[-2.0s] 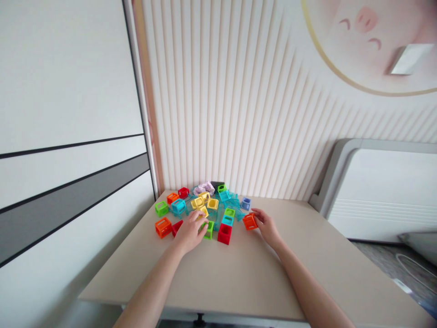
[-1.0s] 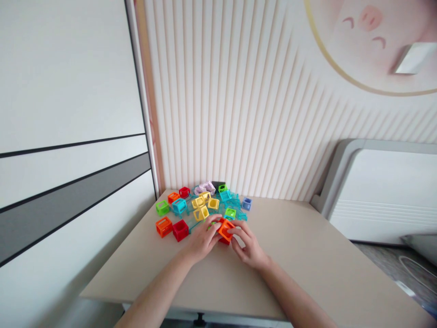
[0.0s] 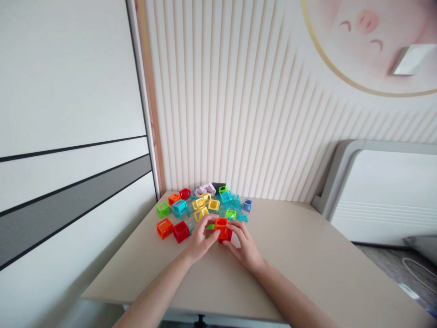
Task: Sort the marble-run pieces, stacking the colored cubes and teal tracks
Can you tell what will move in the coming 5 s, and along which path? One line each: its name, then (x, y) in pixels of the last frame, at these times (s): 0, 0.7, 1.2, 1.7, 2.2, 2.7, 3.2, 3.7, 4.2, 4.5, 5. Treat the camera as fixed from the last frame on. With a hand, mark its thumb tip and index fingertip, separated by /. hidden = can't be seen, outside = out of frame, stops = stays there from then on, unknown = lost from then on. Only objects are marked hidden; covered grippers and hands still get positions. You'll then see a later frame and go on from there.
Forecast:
orange cube: (222, 229) (223, 233) (223, 234) (222, 235) (223, 233) (238, 217) (237, 219) (235, 222) (234, 226) (235, 229) (230, 229)
orange cube: (165, 228) (166, 228) (167, 229) (163, 229) (169, 215) (217, 220) (220, 225) (221, 228) (221, 229) (223, 229) hidden
left hand: (218, 230)/(218, 219) (180, 227)/(185, 225) (166, 231)/(174, 222) (166, 231)/(169, 227) (171, 217)/(168, 204) (217, 226)/(215, 212) (223, 231)/(219, 215) (227, 236)/(223, 216) (226, 235)/(224, 219) stops
right hand: (227, 241)/(226, 226) (227, 245)/(225, 230) (227, 245)/(224, 231) (227, 246)/(222, 231) (226, 243)/(223, 228) (239, 226)/(241, 213) (236, 231)/(242, 220) (235, 234)/(238, 222) (235, 238)/(239, 220) (233, 240)/(233, 222) (236, 237)/(234, 220)

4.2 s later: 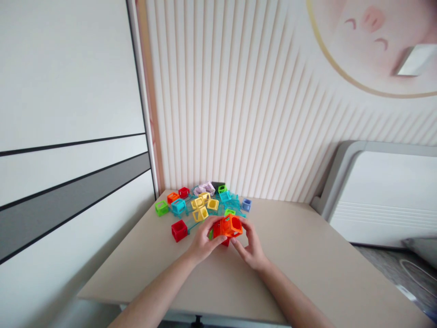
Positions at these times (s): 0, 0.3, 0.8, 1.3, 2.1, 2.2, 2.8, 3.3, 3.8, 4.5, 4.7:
orange cube: (234, 226) (234, 229) (229, 229) (229, 232) (229, 233) (229, 233) (235, 224) (232, 229) (230, 227) (253, 205) (255, 203)
orange cube: (220, 229) (222, 228) hidden hidden hidden hidden hidden hidden hidden (245, 214) (247, 213)
orange cube: (173, 198) (173, 198) (173, 198) (173, 198) (173, 198) (173, 198) (173, 198) (176, 194) (178, 179) (228, 220) (233, 228)
left hand: (225, 235)/(223, 219) (225, 238)/(224, 219) (224, 236)/(225, 218) (223, 237)/(225, 219) (223, 239)/(226, 223) (225, 239)/(226, 222) (178, 184)/(177, 184) (179, 200)/(176, 199) (179, 183)/(173, 177) (226, 225)/(225, 216) (230, 230)/(229, 219)
right hand: (234, 238)/(238, 220) (232, 240)/(233, 222) (235, 238)/(233, 220) (235, 238)/(232, 222) (235, 240)/(233, 223) (235, 241)/(233, 223) (240, 235)/(241, 219) (239, 239)/(239, 220) (236, 238)/(237, 221) (252, 213)/(248, 212) (258, 212)/(251, 214)

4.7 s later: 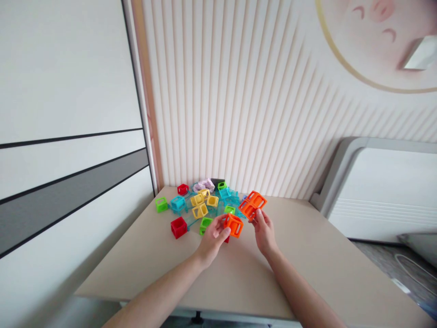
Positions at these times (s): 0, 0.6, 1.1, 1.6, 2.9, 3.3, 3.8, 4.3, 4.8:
orange cube: (256, 200) (252, 205) (242, 208) (235, 202) (238, 204) (241, 207) (241, 208) (233, 203) (244, 211)
orange cube: (248, 210) (246, 217) (240, 224) (233, 217) (235, 220) (237, 223) (237, 224) (230, 218) (236, 219)
orange cube: (234, 225) (238, 232) (238, 239) (231, 233) (232, 234) (234, 236) (234, 236) (229, 228) (228, 226)
left hand: (230, 227)/(230, 216) (237, 234)/(237, 222) (234, 234)/(235, 222) (224, 223)/(227, 218) (229, 228)/(227, 218) (230, 231)/(229, 220) (229, 230)/(228, 219) (228, 227)/(222, 216) (230, 231)/(224, 218)
right hand: (259, 209)/(252, 211) (255, 214)/(248, 211) (248, 221)/(239, 214) (240, 228)/(232, 220) (238, 229)/(233, 225) (238, 232)/(236, 226) (239, 231)/(233, 224) (228, 235)/(230, 220) (230, 234)/(232, 227)

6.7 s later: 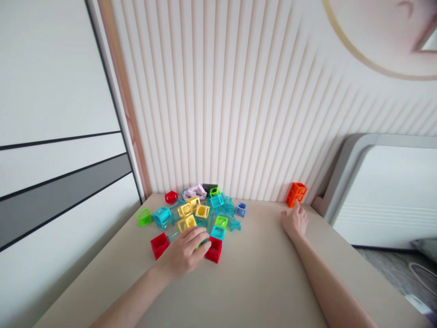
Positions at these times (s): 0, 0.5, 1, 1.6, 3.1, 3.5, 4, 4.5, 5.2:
green cube: (221, 222) (221, 222) (221, 222) (221, 222) (227, 224) (232, 220) (229, 224) (229, 221) (222, 234)
green cube: (144, 217) (144, 217) (144, 217) (144, 217) (144, 217) (144, 217) (142, 217) (139, 206) (199, 237)
left hand: (204, 248)/(211, 245) (200, 254)/(209, 242) (204, 260)/(212, 250) (205, 258)/(209, 254) (208, 273)/(215, 265) (147, 210)/(147, 197) (141, 221)/(142, 210) (142, 209)/(137, 197) (196, 236)/(199, 224)
right hand: (285, 211)/(296, 202) (227, 231)/(221, 226) (223, 239)/(217, 236) (226, 240)/(216, 236) (230, 235)/(230, 231) (234, 233)/(236, 229) (233, 235)/(233, 231) (231, 233)/(232, 230) (223, 248)/(224, 244)

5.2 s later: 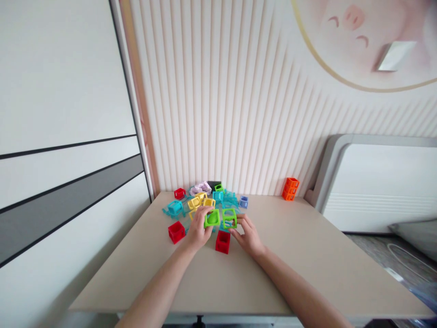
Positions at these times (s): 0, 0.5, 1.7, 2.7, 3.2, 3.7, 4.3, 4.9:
green cube: (212, 219) (210, 222) (214, 227) (215, 223) (219, 238) (222, 236) (227, 232) (233, 233)
left hand: (209, 220)/(212, 208) (206, 222)/(211, 216) (214, 228)/(215, 222) (221, 221)/(221, 219) (227, 228)/(224, 216) (222, 230)/(220, 213) (219, 223)/(219, 214) (222, 226)/(222, 217)
right hand: (231, 229)/(232, 226) (237, 225)/(236, 225) (239, 224)/(229, 224) (230, 235)/(228, 215) (232, 229)/(230, 214) (229, 237)/(231, 212) (238, 223)/(235, 207) (236, 223)/(233, 209)

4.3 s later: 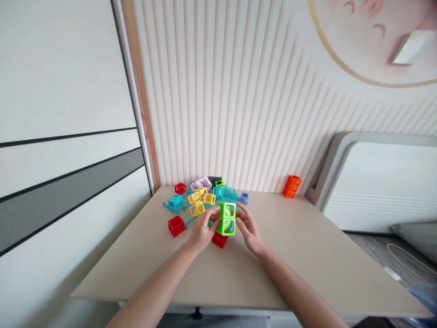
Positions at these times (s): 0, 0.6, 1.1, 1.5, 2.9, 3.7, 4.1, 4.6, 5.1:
green cube: (227, 211) (229, 212) (227, 212) (227, 215) (224, 219) (224, 219) (219, 211) stops
green cube: (227, 227) (233, 228) (230, 228) (236, 226) (237, 229) (236, 230) (230, 221) stops
left hand: (219, 218)/(219, 209) (222, 221)/(223, 212) (222, 221)/(225, 221) (226, 223)/(225, 227) (227, 229)/(227, 234) (227, 228)/(227, 235) (220, 221)/(216, 231) stops
right hand: (238, 219)/(236, 203) (237, 218)/(233, 205) (234, 223)/(229, 205) (232, 223)/(230, 205) (233, 225)/(228, 207) (234, 222)/(229, 207) (246, 205)/(236, 196) (226, 185)/(219, 183) (226, 186)/(225, 182)

